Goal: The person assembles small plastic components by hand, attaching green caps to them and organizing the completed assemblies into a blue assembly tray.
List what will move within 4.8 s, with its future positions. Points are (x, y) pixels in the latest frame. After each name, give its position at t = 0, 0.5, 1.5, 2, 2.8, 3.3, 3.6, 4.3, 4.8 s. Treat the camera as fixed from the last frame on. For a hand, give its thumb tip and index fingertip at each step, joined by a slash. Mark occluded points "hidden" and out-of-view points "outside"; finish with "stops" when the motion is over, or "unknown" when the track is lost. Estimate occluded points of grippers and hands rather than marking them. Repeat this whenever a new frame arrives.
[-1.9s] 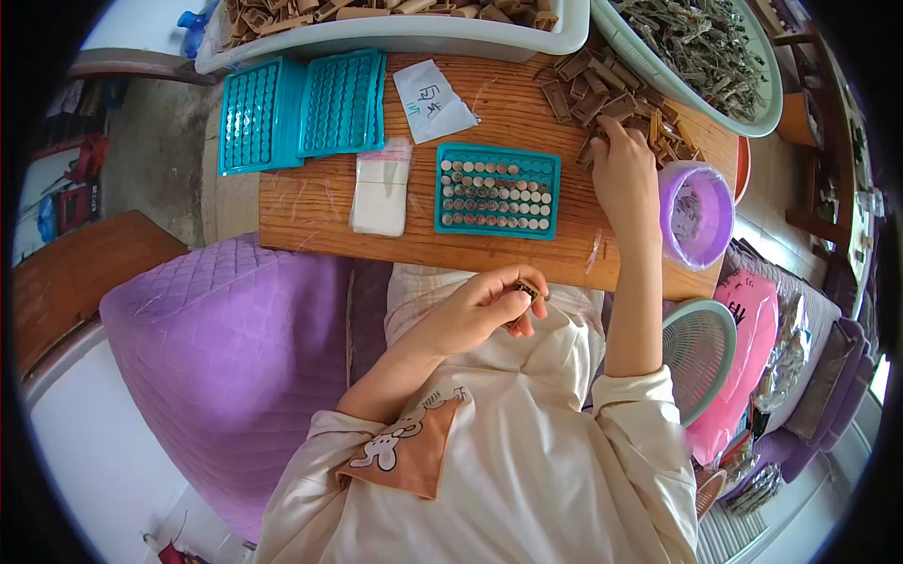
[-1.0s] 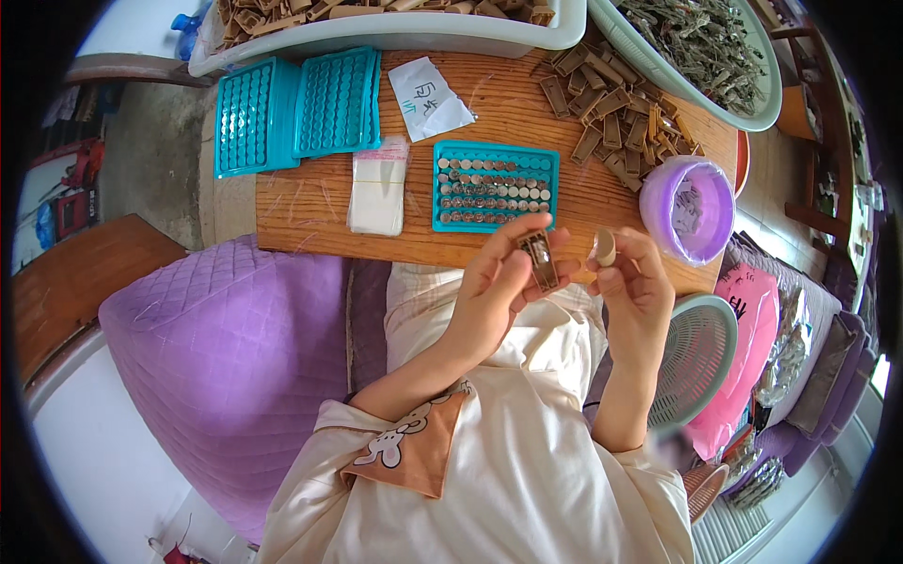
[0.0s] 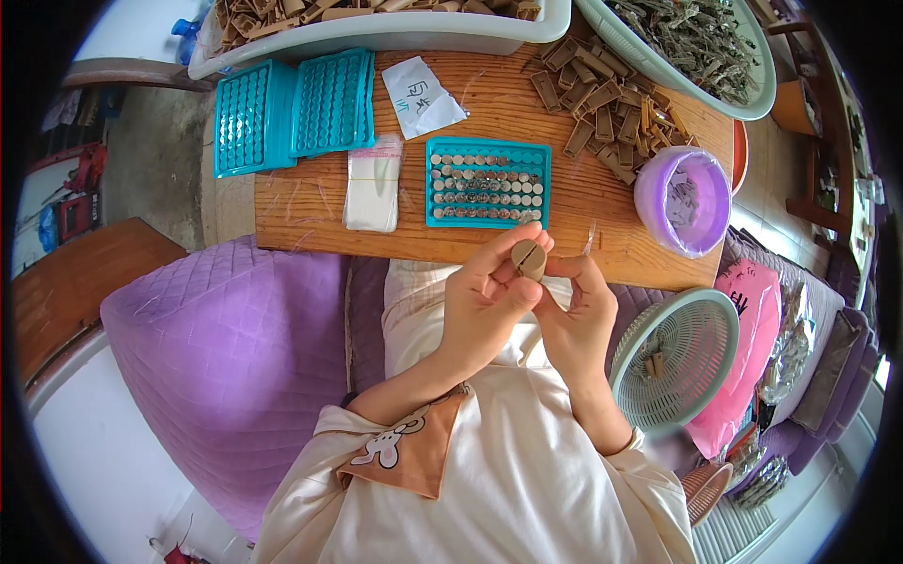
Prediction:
brown plastic half-shell with electronics: (522, 255) (533, 263) (525, 273) (526, 267) (534, 276) (547, 282) (539, 284) (563, 299) hidden
brown plastic half-shell cover: (535, 262) (535, 274) (529, 272) (532, 267) (540, 276) (553, 283) (545, 284) (568, 301) hidden
small clear plastic tab: hidden hidden hidden (706, 199) (675, 221) (566, 263) (553, 266) hidden hidden
left hand: (536, 283)/(532, 225) (531, 286)/(546, 254) (506, 265)/(536, 250) (505, 248)/(544, 245) (510, 246)/(552, 250) (527, 255)/(569, 258) (527, 259)/(557, 258) (562, 275)/(578, 271) (457, 217)/(454, 190)
right hand: (523, 284)/(542, 262) (502, 293)/(509, 278) (691, 193)/(690, 179) (708, 200)/(703, 179) (691, 216)/(687, 216) (572, 262)/(574, 257) (556, 266)/(560, 265) (582, 290)/(586, 287) (688, 362)/(691, 347)

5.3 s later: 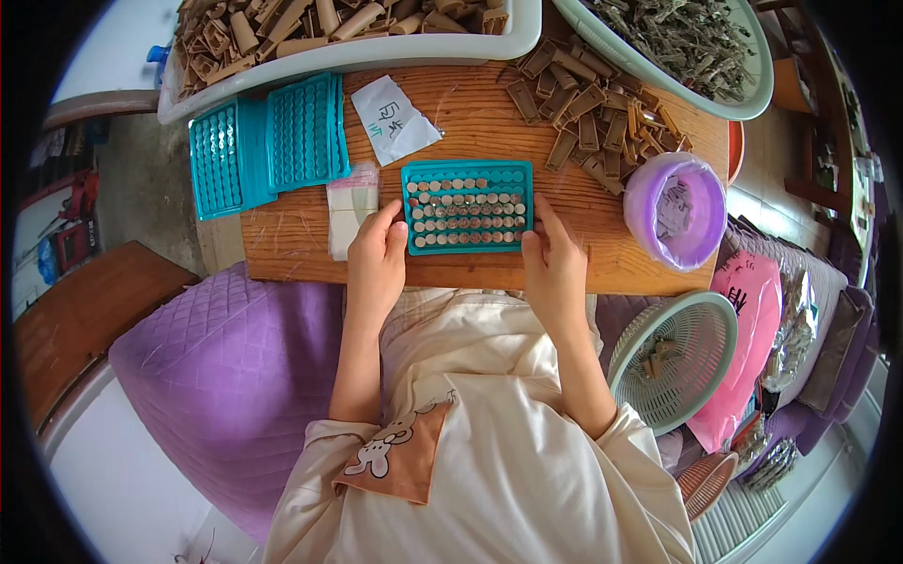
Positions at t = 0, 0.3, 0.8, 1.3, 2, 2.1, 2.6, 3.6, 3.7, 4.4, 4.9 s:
teal tray of button batteries: (468, 209) (465, 208) (466, 208) (465, 209) (464, 214) (464, 223) (477, 270) (486, 289) (486, 295) stops
left hand: (401, 221)/(397, 202) (404, 228)/(399, 207) (404, 231)/(401, 210) (406, 234)/(401, 211) (404, 243)/(402, 217) (403, 252)/(403, 226) (417, 295)/(417, 270) (426, 309)/(426, 287) (428, 314)/(428, 292) (435, 316)/(439, 301) (438, 317)/(441, 302)
right hand: (532, 237)/(539, 204) (529, 248)/(537, 210) (534, 244)/(540, 211) (533, 247)/(533, 213) (534, 259)/(534, 223) (536, 271)/(536, 234) (545, 319)/(542, 288) (550, 333)/(545, 305) (549, 340)/(544, 312) (553, 328)/(548, 303) (464, 246)/(452, 208)

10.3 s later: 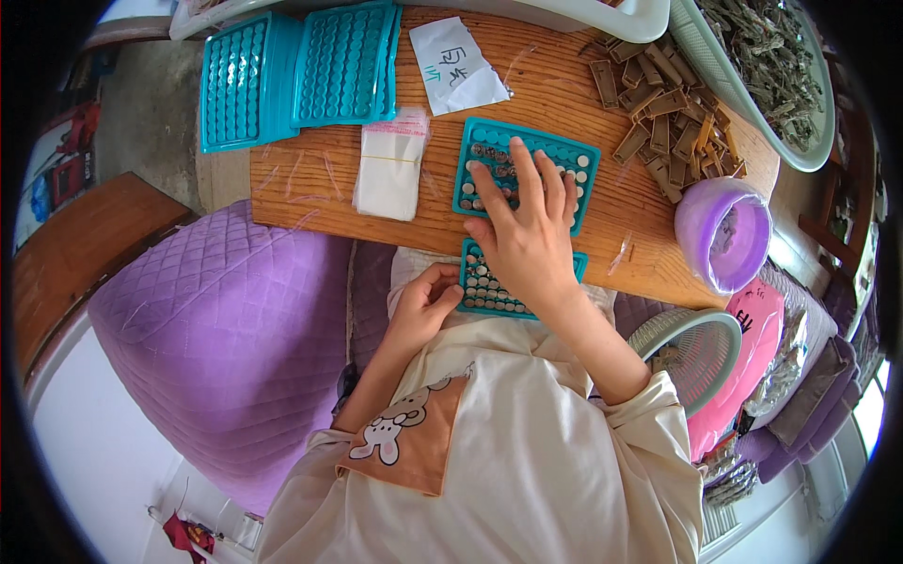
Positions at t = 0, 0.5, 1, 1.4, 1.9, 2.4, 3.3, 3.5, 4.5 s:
right hand: (477, 223)/(478, 173) (489, 225)/(500, 177) (499, 226)/(513, 179) (516, 237)/(529, 190) (521, 235)/(535, 191) (516, 231)/(533, 185) (519, 216)/(535, 171) (529, 217)/(550, 172) (537, 247)/(540, 202)

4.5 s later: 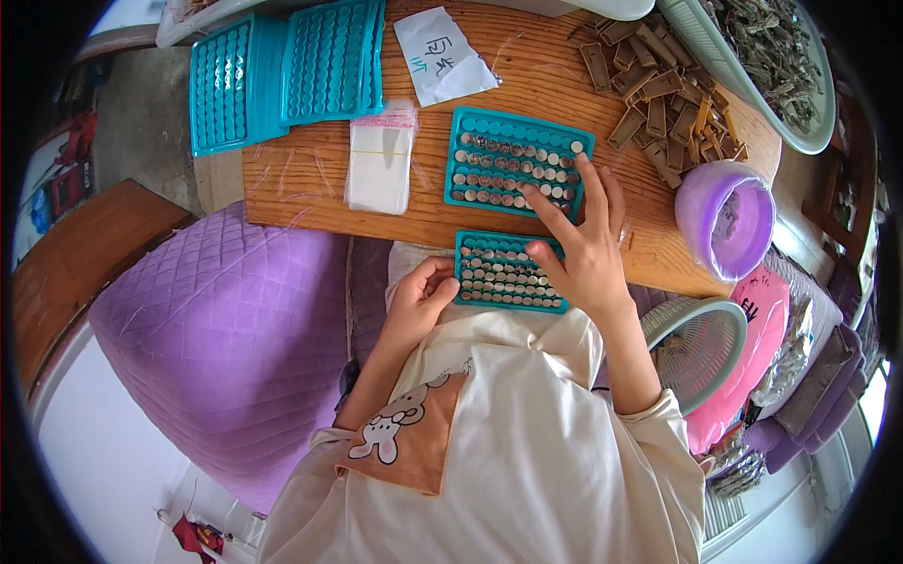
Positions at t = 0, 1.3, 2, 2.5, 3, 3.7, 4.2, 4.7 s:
left hand: (456, 280)/(462, 264) (444, 233)/(456, 192) (445, 231)/(455, 189) unknown
right hand: (533, 237)/(535, 192) (498, 238)/(488, 185) (503, 223)/(482, 182) (503, 232)/(482, 179) (504, 240)/(482, 177) (526, 247)/(498, 173) (587, 239)/(569, 187) (553, 243)/(541, 196)

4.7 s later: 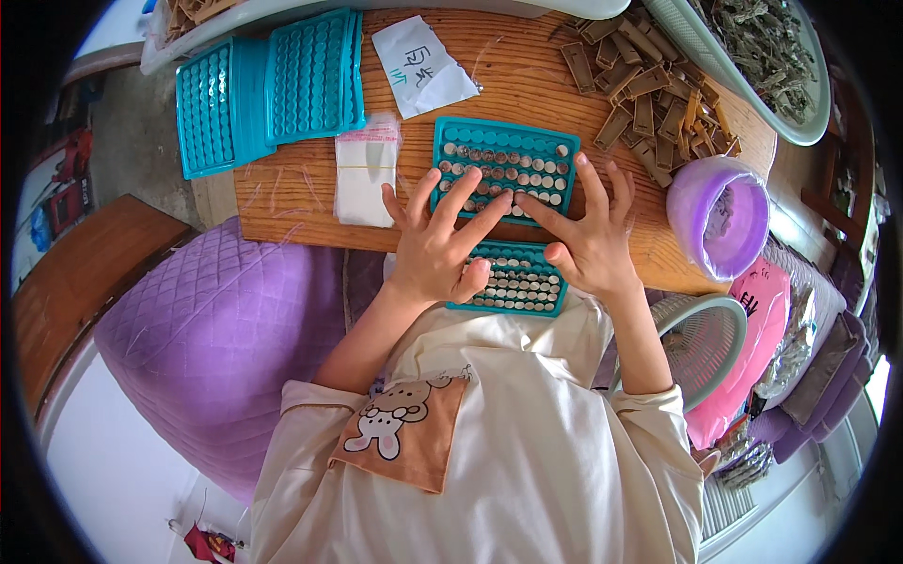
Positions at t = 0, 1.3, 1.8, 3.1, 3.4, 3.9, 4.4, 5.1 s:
left hand: (490, 254)/(503, 205) (480, 250)/(496, 204) (496, 251)/(515, 203) (509, 221)/(520, 174) (520, 219)/(532, 174) unknown
right hand: (542, 249)/(529, 201) (565, 237)/(565, 201) (550, 239)/(554, 203) (544, 225)/(552, 176) (551, 227)/(558, 173) (550, 225)/(559, 172) (564, 220)/(570, 180) (513, 271)/(508, 217)

